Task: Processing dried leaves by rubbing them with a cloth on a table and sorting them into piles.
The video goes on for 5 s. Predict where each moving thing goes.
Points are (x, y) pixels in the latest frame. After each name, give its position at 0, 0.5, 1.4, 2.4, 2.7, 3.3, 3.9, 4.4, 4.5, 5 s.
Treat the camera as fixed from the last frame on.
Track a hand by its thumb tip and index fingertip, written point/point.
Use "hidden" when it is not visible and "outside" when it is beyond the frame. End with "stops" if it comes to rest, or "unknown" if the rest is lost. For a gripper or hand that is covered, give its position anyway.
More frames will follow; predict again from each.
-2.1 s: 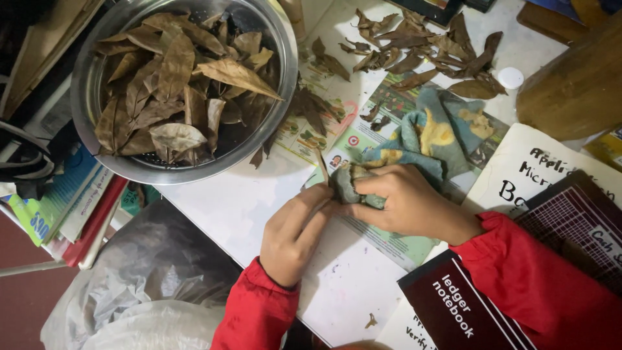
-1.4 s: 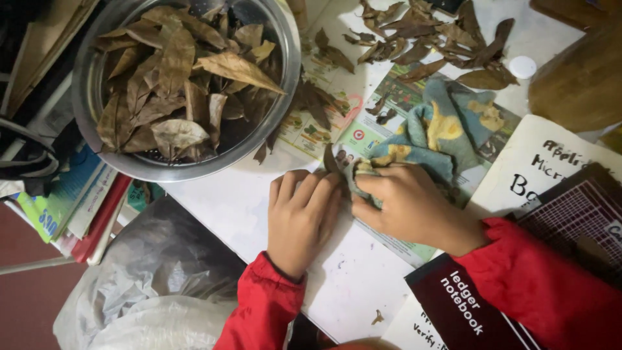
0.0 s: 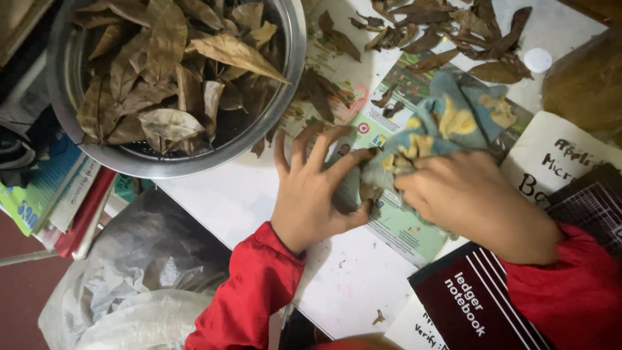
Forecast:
blue and yellow cloth: (437, 131) (441, 140) (447, 125) (457, 117) (458, 119) (452, 120) (451, 128) (458, 130) (458, 129) (461, 140)
curled brown dried leaf: (369, 190) (372, 165) (373, 183) (383, 160) (380, 161) (372, 177) (382, 159) (382, 168) (383, 166) (374, 163)
left hand: (370, 204)/(369, 153) (366, 209)/(369, 146) (369, 209)/(363, 147) (382, 183)/(386, 166) (375, 183)/(385, 174) (373, 197)/(376, 155) (372, 213)/(377, 155) (385, 237)/(379, 159) (398, 212)/(376, 157) (400, 184)/(365, 176)
right hand: (417, 185)/(426, 203) (416, 213)/(408, 221) (424, 191)/(412, 191) (425, 164)/(436, 183) (434, 169)/(450, 188) (421, 175)/(432, 195) (423, 206)/(431, 219) (437, 215)/(451, 216) (432, 214)/(449, 223) (450, 217)/(442, 214)

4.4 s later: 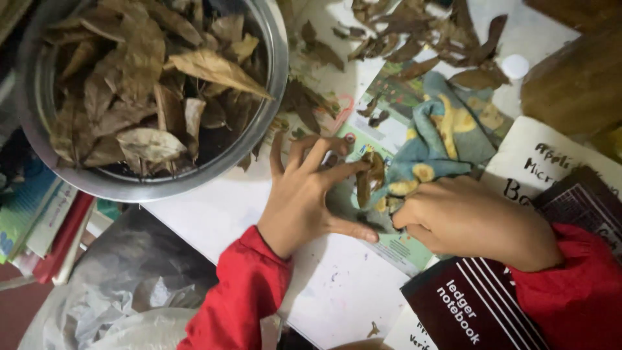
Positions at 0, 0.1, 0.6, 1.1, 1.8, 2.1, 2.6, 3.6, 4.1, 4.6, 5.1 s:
blue and yellow cloth: (442, 138) (442, 137) (446, 147) (440, 155) (438, 135) (431, 132) (426, 133) (428, 127) (424, 139) (432, 124) (444, 124)
curled brown dried leaf: (369, 179) (370, 177) (361, 172) (367, 185) (354, 165) (349, 171) (344, 154) (340, 179) (352, 158) (348, 175) (337, 181)
left hand: (375, 249)/(366, 170) (388, 224)/(364, 168) (388, 194)/(353, 187) (363, 201)/(363, 192) (337, 204)/(347, 179) (335, 224)/(333, 203) (335, 225)/(326, 203) (336, 232)/(329, 205) (338, 228)/(326, 204) (343, 198)/(324, 198) (311, 223)/(309, 216)
right hand: (426, 223)/(440, 224) (422, 222)/(438, 230) (439, 224)/(431, 221) (476, 170)/(440, 152) (378, 205)/(390, 204) (384, 200)/(408, 210) (380, 204)/(378, 210) (386, 179)/(384, 182) (378, 213)/(377, 218) (393, 179)/(383, 181) (400, 172)/(393, 182)

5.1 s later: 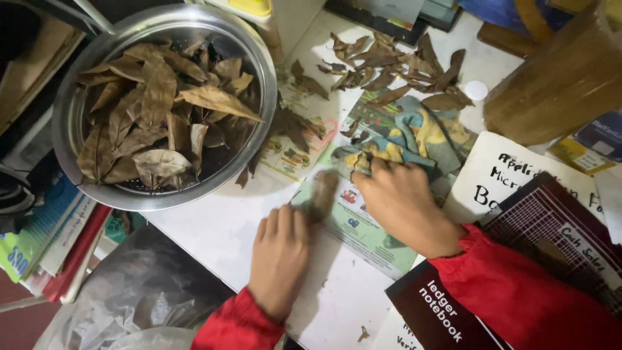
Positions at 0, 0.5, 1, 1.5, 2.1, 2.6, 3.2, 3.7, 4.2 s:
blue and yellow cloth: (413, 139) (412, 139) (412, 140) (427, 162) (424, 158) (421, 139) (401, 158) (393, 156) (386, 153)
curled brown dried leaf: (324, 192) (150, 137) (172, 184) stops
narrow yellowish-brown dried leaf: (444, 101) (444, 101) (444, 101) (449, 98) (427, 86) (343, 186) (330, 179) (330, 173) (328, 171)
left hand: (300, 230)/(299, 223) (169, 172)/(142, 199) (330, 140)/(316, 145) (449, 103)/(435, 92) (422, 95)/(422, 88) (335, 203)/(330, 192) (323, 223)/(317, 219) (319, 225)/(316, 223) (316, 221)/(314, 215)
right hand: (379, 183)/(373, 191) (377, 184)/(373, 192) (375, 193)/(377, 200) (377, 225)/(373, 233) (375, 220)/(369, 228) (383, 187)/(388, 195) (371, 223)/(367, 227) (363, 215)/(355, 219) (354, 208)/(359, 220)

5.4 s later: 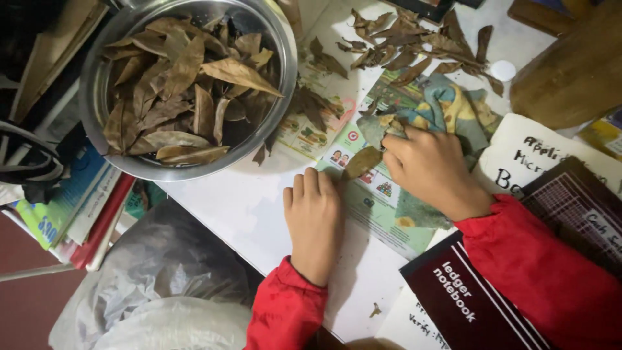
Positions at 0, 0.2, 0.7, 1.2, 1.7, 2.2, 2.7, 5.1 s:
blue and yellow cloth: (442, 115) (445, 116) (430, 118) (427, 121) (432, 119) (435, 119) (443, 117) (419, 129)
narrow yellowish-brown dried leaf: (361, 163) (363, 162) (355, 165) (353, 168) (352, 165) (353, 167) (355, 166) (193, 80)
left hand: (332, 183)/(327, 189) (332, 181)/(325, 189) (338, 183)/(325, 195) (335, 181)/(325, 191) (330, 182)/(322, 193) (333, 183)/(327, 190) (325, 182)/(322, 186) outside
right hand: (393, 150)/(396, 157) (397, 146)/(404, 157) (398, 161)/(407, 175) (394, 160)/(403, 174) (394, 153)/(405, 178) (382, 160)/(387, 171) (393, 149)/(404, 165) (388, 176)/(400, 188)

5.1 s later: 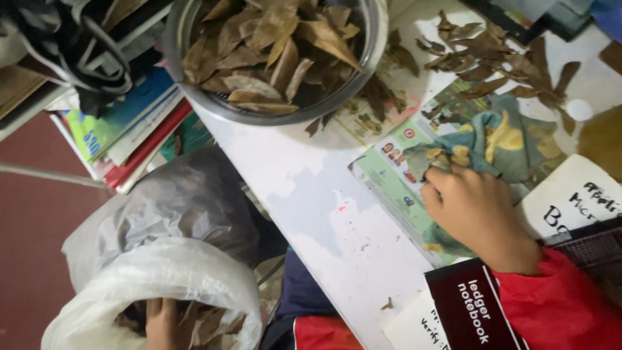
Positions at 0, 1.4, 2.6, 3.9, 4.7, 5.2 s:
blue and yellow cloth: (486, 146) (486, 150) (530, 143) (503, 142) (493, 148) (473, 164)
handful of dried leaves: hidden hidden (488, 75) (446, 70) stops
broad brown dried leaf: hidden hidden hidden (419, 172) (408, 167) (412, 157)
right hand: (438, 184)/(446, 199) (437, 188)/(445, 202) (481, 184)/(479, 193) (454, 187)/(459, 206) (447, 196)/(449, 205) (421, 222)/(420, 219)

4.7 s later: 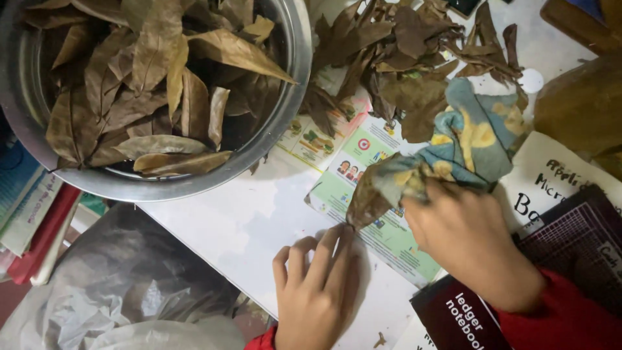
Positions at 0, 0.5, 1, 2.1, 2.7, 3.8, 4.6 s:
blue and yellow cloth: (457, 146) (439, 166) (445, 153) (452, 141) (451, 156) (483, 138) (445, 145)
broad brown dried leaf: (370, 196) (372, 181) (369, 182) (367, 191) (373, 185) (366, 201) (353, 188)
left hand: (357, 255)/(349, 231) (353, 253)/(346, 244) (355, 254)/(348, 235) (352, 255)/(344, 257) (352, 239)/(351, 234) (335, 234)/(337, 214) (334, 247)/(334, 222)
right hand: (417, 207)/(422, 217) (396, 240)/(394, 237) (404, 229)/(403, 237) (417, 193)/(421, 209) (412, 224)/(410, 225) (442, 186)/(447, 203) (395, 214)/(389, 215)

